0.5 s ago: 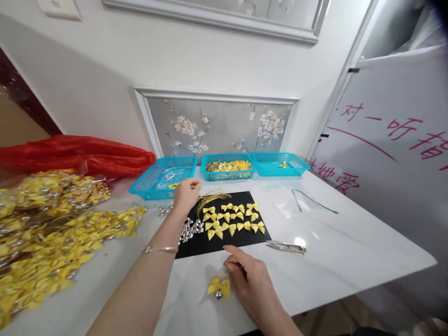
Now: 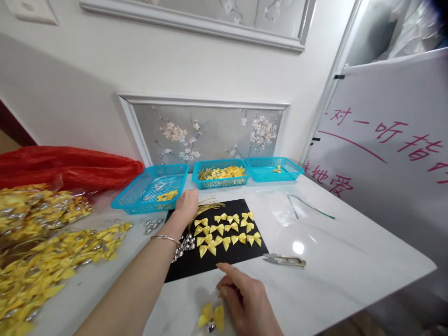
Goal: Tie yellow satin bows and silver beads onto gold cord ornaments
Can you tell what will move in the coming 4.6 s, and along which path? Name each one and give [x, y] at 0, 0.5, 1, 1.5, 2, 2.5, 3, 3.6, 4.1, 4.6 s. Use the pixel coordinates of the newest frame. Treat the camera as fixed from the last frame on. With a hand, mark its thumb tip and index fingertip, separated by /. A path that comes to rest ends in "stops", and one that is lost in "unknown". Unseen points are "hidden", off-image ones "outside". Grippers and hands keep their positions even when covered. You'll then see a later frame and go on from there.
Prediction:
gold cord: hidden [201, 203] [179, 303] outside outside [203, 334] [185, 316] [182, 323] outside outside
sewing needle with thread: hidden hidden hidden hidden [214, 301] [207, 310] [200, 320] [212, 287] [203, 300] [198, 322]
right hand: [224, 286]/[213, 267] [225, 290]/[216, 271] [219, 289]/[212, 300] [210, 288]/[209, 301] [212, 284]/[208, 293] [205, 292]/[201, 303] [207, 305]/[190, 311] [207, 292]/[205, 316] [210, 304]/[196, 309] [208, 335]/[181, 332]

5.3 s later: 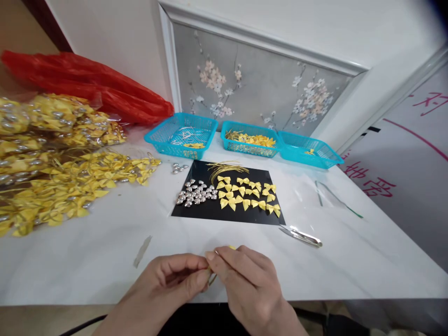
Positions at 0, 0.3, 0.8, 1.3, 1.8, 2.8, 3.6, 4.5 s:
yellow satin bow with silver bead: [226, 252] [226, 252] [226, 252] [226, 252] [226, 252] [226, 252] [226, 252] [233, 267]
gold cord: [213, 278] [213, 278] [214, 275] [216, 299] [211, 298] [213, 260] [217, 275] [228, 260]
left hand: [209, 271]/[209, 263] [209, 275]/[210, 264] [208, 275]/[207, 273] [213, 285]/[203, 300] [210, 280]/[203, 291] [211, 264]/[213, 256] [216, 261]/[217, 267] [220, 246]/[225, 246]
right hand: [221, 267]/[206, 255] [223, 266]/[207, 253] [227, 265]/[209, 256] [225, 271]/[208, 280] [222, 268]/[207, 278] [226, 258]/[213, 269] [229, 263]/[216, 268] [240, 250]/[236, 264]

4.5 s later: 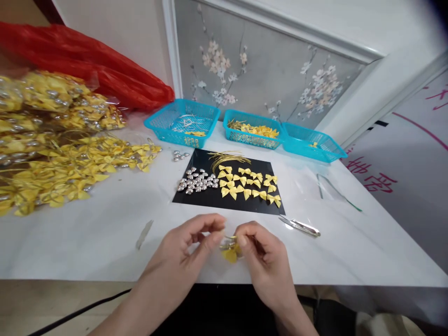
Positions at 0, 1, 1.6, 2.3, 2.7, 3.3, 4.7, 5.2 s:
yellow satin bow with silver bead: [231, 251] [257, 253] [229, 247] [226, 252] [224, 249] [229, 251] [227, 252] [225, 252]
gold cord: [227, 245] [247, 241] [229, 279] [227, 275] [229, 271] [224, 276] [228, 273] [225, 277]
left hand: [220, 231]/[224, 232] [242, 229]/[249, 229] [227, 231]/[223, 246] [213, 251]/[224, 244] [222, 253]/[231, 251] [220, 249]/[234, 250] [215, 250]/[229, 255] [216, 246]/[227, 268]
right hand: [239, 235]/[235, 248] [257, 225]/[250, 234] [250, 247]/[243, 269] [243, 257]/[229, 262] [244, 255]/[230, 259] [243, 255]/[231, 263] [245, 257]/[231, 263] [241, 258]/[229, 260]

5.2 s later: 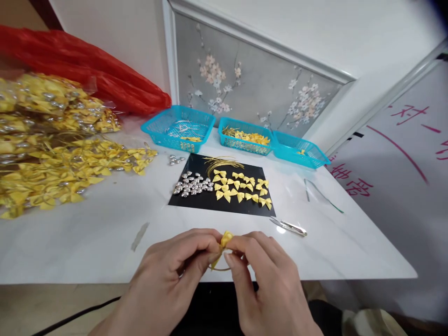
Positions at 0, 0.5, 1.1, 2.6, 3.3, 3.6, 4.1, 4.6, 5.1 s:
gold cord: [221, 270] [223, 269] [223, 270] [210, 267] [222, 258] [223, 258] [222, 260] [224, 261] [223, 265]
sewing needle with thread: hidden hidden hidden [205, 300] [223, 245] hidden hidden hidden hidden
left hand: [213, 242]/[223, 262] [216, 249]/[224, 253] [218, 251]/[224, 249] [217, 246]/[208, 243] [218, 237]/[203, 236] [219, 240]/[205, 236] [220, 246]/[206, 242] [220, 249]/[208, 245] [219, 250]/[207, 247]
right hand: [235, 253]/[224, 255] [239, 252]/[224, 257] [239, 253]/[224, 258] [214, 278]/[205, 290] [242, 253]/[226, 245] [241, 256]/[224, 247] [246, 254]/[227, 248] [247, 248]/[226, 249] [248, 248]/[228, 255]

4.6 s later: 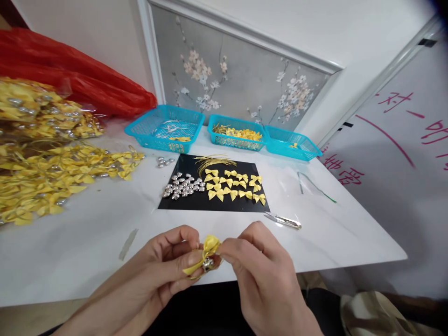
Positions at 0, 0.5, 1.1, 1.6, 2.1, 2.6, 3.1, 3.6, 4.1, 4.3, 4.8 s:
yellow satin bow with silver bead: [206, 253] [204, 257] [204, 261] [205, 261] [209, 246] [202, 247] [199, 245] [196, 244] [197, 236] [196, 234] [190, 248]
gold cord: [214, 266] [212, 271] hidden hidden [213, 270] [209, 273] [205, 272] [198, 271] [205, 251] [204, 249] [190, 277]
left hand: [209, 254]/[197, 251] [208, 255]/[196, 253] [207, 259]/[194, 260] [207, 260]/[194, 260] [207, 246]/[198, 252] [202, 245]/[197, 246] [195, 246]/[194, 250] [184, 251]/[191, 250] [179, 259]/[197, 240] [179, 257]/[193, 245] [187, 248]/[187, 253]
right hand: [238, 250]/[215, 253] [239, 250]/[218, 260] [241, 250]/[217, 263] [237, 253]/[216, 263] [240, 251]/[225, 241] [231, 250]/[213, 255] [226, 259]/[210, 267] [200, 267]/[200, 278] [207, 264]/[189, 277] [208, 261]/[190, 269] [204, 247]/[186, 252]

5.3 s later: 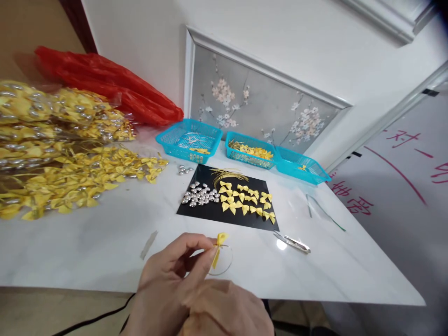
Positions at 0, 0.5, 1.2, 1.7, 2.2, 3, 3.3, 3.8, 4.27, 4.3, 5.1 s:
yellow satin bow with silver bead: [219, 246] [222, 253] [230, 266] [233, 264] [237, 260] [238, 263] [234, 261] [234, 258] [233, 255] [233, 256] [232, 260]
gold cord: [227, 269] [229, 277] [237, 302] [234, 288] [236, 285] [234, 288] [235, 289] [233, 285] [233, 279] stops
left hand: [216, 252]/[213, 249] [221, 253]/[218, 255] [231, 271]/[234, 269] [219, 268]/[230, 269] [220, 267]/[227, 265] [222, 267]/[233, 268] [218, 265]/[228, 274] [231, 253]/[226, 276] [232, 245]/[225, 239] [232, 247]/[225, 239] [232, 256]/[230, 258]
right hand: [202, 286]/[185, 329] [227, 281]/[229, 315] [247, 261]/[240, 258] [242, 267]/[243, 277] [241, 264]/[245, 273] [242, 264]/[248, 274] [242, 263]/[247, 276] [241, 257]/[241, 270] [242, 257]/[241, 268] stops

